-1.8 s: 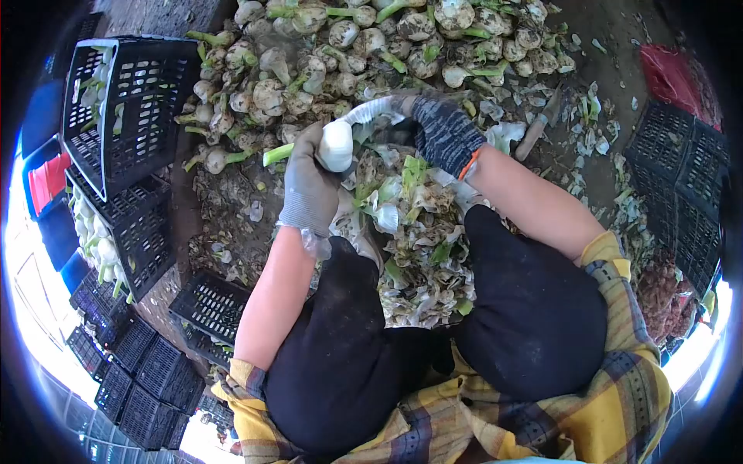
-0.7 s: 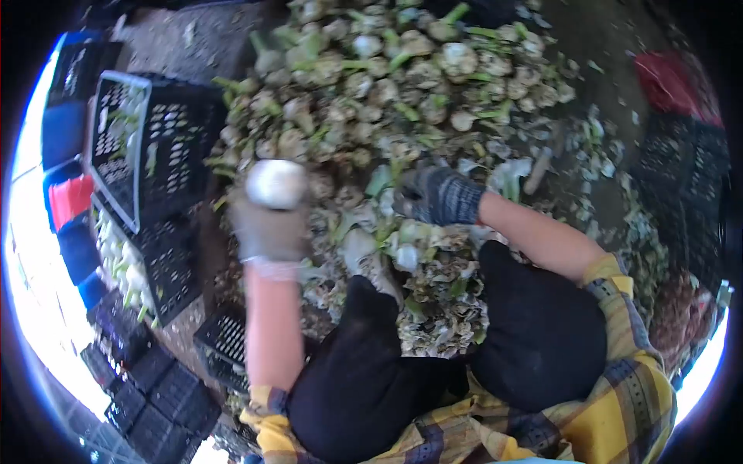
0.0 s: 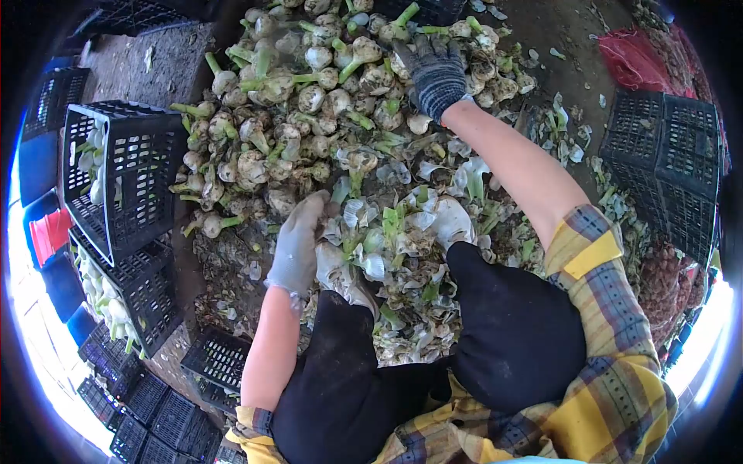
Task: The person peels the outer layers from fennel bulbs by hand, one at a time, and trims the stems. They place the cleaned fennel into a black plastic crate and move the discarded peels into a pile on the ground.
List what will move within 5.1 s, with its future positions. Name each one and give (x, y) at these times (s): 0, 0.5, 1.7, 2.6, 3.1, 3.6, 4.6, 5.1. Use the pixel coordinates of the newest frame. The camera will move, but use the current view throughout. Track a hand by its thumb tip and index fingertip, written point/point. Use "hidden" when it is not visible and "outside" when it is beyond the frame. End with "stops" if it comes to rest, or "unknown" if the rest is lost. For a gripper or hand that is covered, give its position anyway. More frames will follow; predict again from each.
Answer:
white bulb with green stem: (402, 61) (325, 168) (333, 207) (327, 204) (319, 198) (316, 216) (330, 226) (333, 221)
left hand: (310, 198)/(322, 193) (291, 183)/(331, 175) (310, 198)/(305, 180) (306, 195)/(325, 189) (326, 197)/(306, 179) (315, 195)/(323, 198) (317, 205)/(328, 201) (320, 204)/(318, 192)
right hand: (414, 77)/(401, 41) (352, 182)/(320, 163) (345, 198)/(349, 185) (352, 196)/(358, 190) (353, 185)/(349, 185) (352, 201)/(346, 193) (330, 213)/(334, 218) (352, 212)/(353, 202)

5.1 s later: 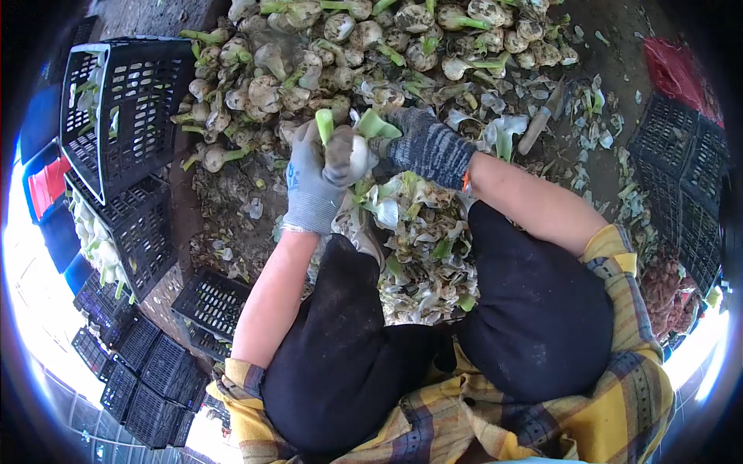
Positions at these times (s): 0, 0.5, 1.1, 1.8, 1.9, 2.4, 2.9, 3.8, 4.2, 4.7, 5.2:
white bulb with green stem: (352, 154) (334, 150) (354, 158) (350, 158) (350, 152) (344, 142) (339, 139) (345, 149) (307, 145) (310, 148) (320, 150)
left hand: (342, 131)/(339, 120) (307, 120)/(331, 119) (351, 142)/(348, 126) (336, 133)/(339, 125) (326, 126)/(337, 121) (322, 119)/(337, 120) (310, 120)/(341, 110) (322, 123)/(335, 117) (282, 128)/(311, 119) (312, 138)/(317, 122) (301, 129)/(322, 122)
right hand: (376, 145)/(376, 136) (385, 152)/(376, 146) (373, 151)/(371, 144) (371, 148)/(371, 142) (375, 137)/(376, 132) (363, 146)/(361, 137) (392, 114)/(364, 119) (367, 137)/(363, 141) (387, 125)/(377, 122) (360, 206)/(350, 199) (352, 162)/(339, 147)

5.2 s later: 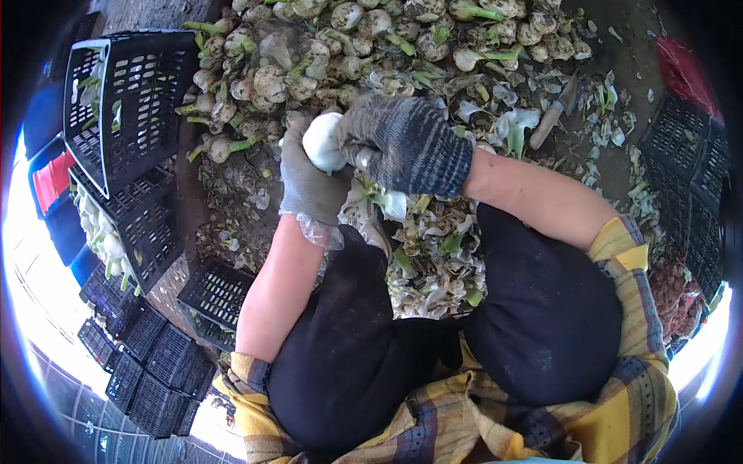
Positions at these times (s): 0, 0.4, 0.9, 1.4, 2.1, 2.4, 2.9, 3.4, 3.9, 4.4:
white bulb with green stem: (326, 142) (323, 138) (327, 135) (90, 109) hidden hidden hidden hidden hidden hidden
white bulb with green stem: (502, 7) (502, 7) (502, 7) (502, 7) outside (449, 36) (366, 129) (372, 137) (371, 139) (373, 144)
left hand: (307, 120)/(329, 113) (300, 124)/(322, 112) (298, 119)/(326, 112) (98, 151)/(118, 97) (316, 107)/(336, 104) (339, 101)/(359, 99) (339, 106)/(334, 87) (355, 112)/(350, 90) (349, 113)/(353, 94) (349, 112)/(356, 103)
right hand: (359, 155)/(347, 139) (352, 164)/(353, 135) (382, 111)/(385, 103) (400, 112)/(389, 107) (486, 1)/outside (448, 44)/(454, 8) (384, 111)/(383, 108) (395, 127)/(378, 121) (398, 128)/(380, 123) (393, 123)/(399, 125)

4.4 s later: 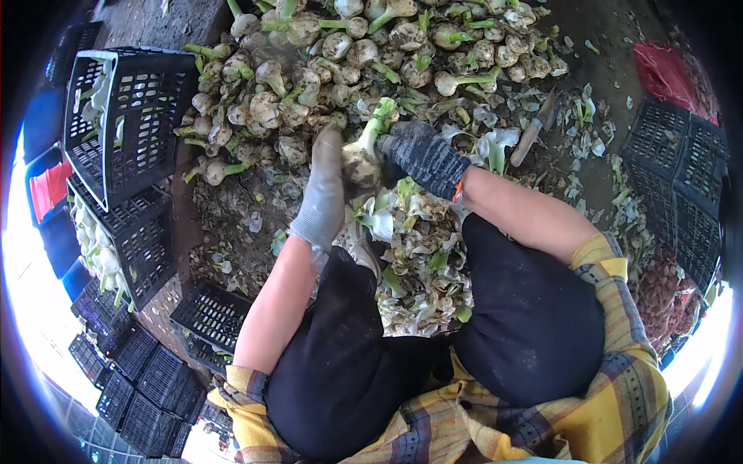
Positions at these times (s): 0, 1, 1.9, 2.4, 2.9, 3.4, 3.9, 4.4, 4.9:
white bulb with green stem: (361, 166) outside (339, 440) (368, 455) (373, 433) (331, 417) (359, 436) (347, 406) (336, 420)
left hand: (339, 136)/(345, 127) outside (299, 447)/(326, 432) outside/(346, 445) (361, 462)/(355, 434) (294, 424)/(297, 406) (340, 458)/(337, 429) (308, 411)/(308, 396) (298, 396)/(311, 391)
right hand: (379, 146)/(384, 148) (449, 420)/(434, 396) outside outside/(383, 436) (387, 423)/(382, 407) (399, 386)/(401, 367) (373, 432)/(370, 418) (403, 398)/(392, 386) (373, 433)/(348, 443)

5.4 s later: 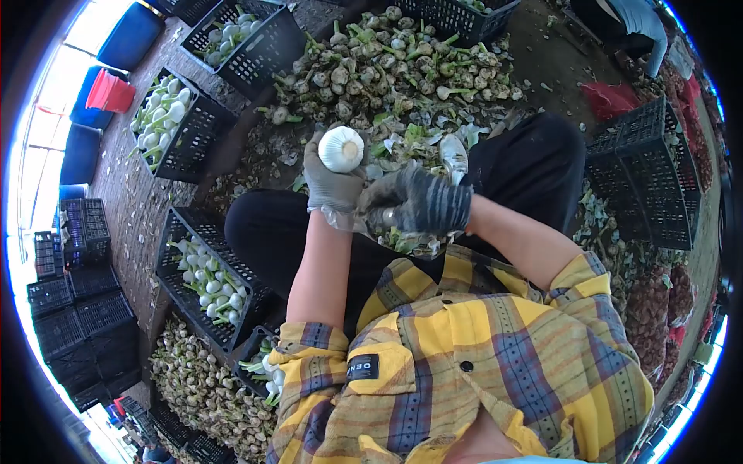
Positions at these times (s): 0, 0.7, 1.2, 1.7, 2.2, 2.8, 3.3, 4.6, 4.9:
white bulb with green stem: (341, 150) (333, 140) outside hidden hidden hidden hidden hidden hidden
white bulb with green stem: (448, 70) (448, 70) (448, 70) (448, 70) (401, 67) (373, 72) (373, 75) stops
left hand: (314, 138)/(336, 128) (304, 131)/(326, 122) (202, 20)/(228, 4) (356, 35)/(367, 35) (378, 41)/(376, 48) (365, 46)/(361, 50) (366, 46)/(366, 53) (362, 46)/(375, 60) (362, 46)/(376, 60)
right hand: (373, 211)/(365, 210) (377, 127)/(371, 103) (449, 62)/(452, 64) (449, 65)/(459, 58) (419, 47)/(415, 49) (381, 53)/(377, 58) (385, 59)/(382, 62) (380, 54)/(380, 62) (384, 60)/(384, 62)

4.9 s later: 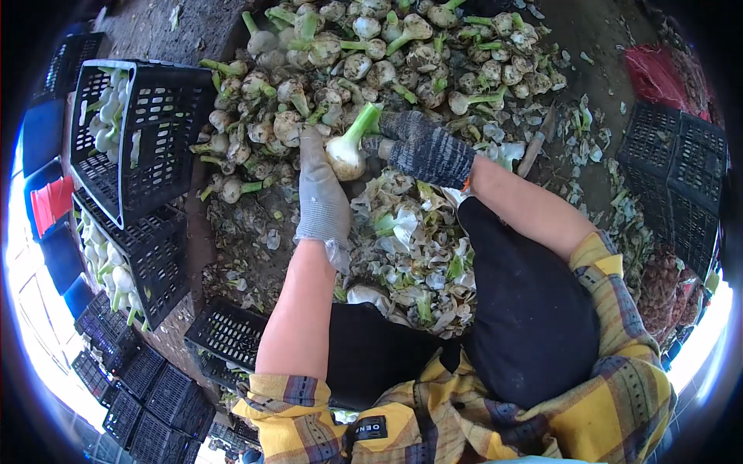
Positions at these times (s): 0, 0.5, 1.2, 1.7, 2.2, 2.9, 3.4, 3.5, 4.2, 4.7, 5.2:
white bulb with green stem: (345, 157) (351, 146) (353, 145) (330, 146) (312, 157) (343, 170) (341, 159) (331, 159) (352, 170) (344, 158) (351, 164)
left hand: (308, 128)/(347, 139) (340, 126)/(346, 128) (336, 133)/(348, 128) (304, 130)/(324, 125) (273, 134)/(298, 126) (317, 137)/(344, 135) (320, 129)/(338, 130) (311, 130)/(336, 130) (339, 142)/(345, 138) (323, 128)/(332, 131) (325, 139)/(336, 133)
right hand: (368, 150)/(363, 135) (376, 128)/(384, 132) (382, 121)/(374, 133) (389, 109)/(370, 105) (380, 176)/(374, 157) (366, 162)/(357, 155) (384, 142)/(389, 121) (388, 153)/(391, 137) (372, 156)/(366, 164) (380, 136)/(380, 135) (376, 156)/(372, 163)

